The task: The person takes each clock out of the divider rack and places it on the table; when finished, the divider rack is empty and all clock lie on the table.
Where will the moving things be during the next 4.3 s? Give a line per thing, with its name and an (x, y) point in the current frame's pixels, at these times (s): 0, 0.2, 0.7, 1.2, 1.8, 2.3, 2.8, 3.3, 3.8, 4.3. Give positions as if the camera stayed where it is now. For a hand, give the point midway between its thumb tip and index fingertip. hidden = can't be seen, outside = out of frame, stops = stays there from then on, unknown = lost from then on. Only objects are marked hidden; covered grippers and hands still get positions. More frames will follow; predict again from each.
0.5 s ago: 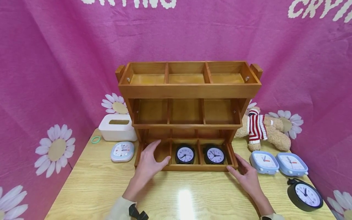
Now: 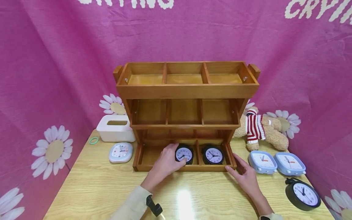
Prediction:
black round alarm clock: (184, 155) (184, 155) (184, 154) (185, 155) (185, 153) (183, 150) (176, 151) (168, 154) (155, 156) (133, 159)
left hand: (185, 149) (186, 151) (188, 157) (189, 157) (189, 153) (187, 149) (180, 150) (172, 152) (159, 154) (138, 156)

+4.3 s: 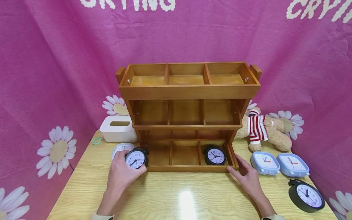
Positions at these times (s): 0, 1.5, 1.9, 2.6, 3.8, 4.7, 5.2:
black round alarm clock: (135, 159) (97, 155) stops
left hand: (141, 157) (102, 152) (112, 145) (153, 146) (195, 151) (218, 157) (219, 158)

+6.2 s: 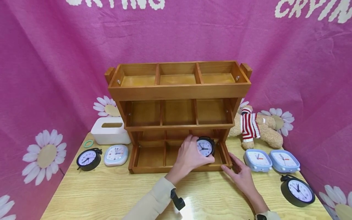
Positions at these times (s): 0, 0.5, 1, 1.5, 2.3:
black round alarm clock: (204, 148) (185, 156) (151, 169) (122, 177) (87, 190)
left hand: (206, 146) (188, 154) (157, 166) (129, 173) (96, 184)

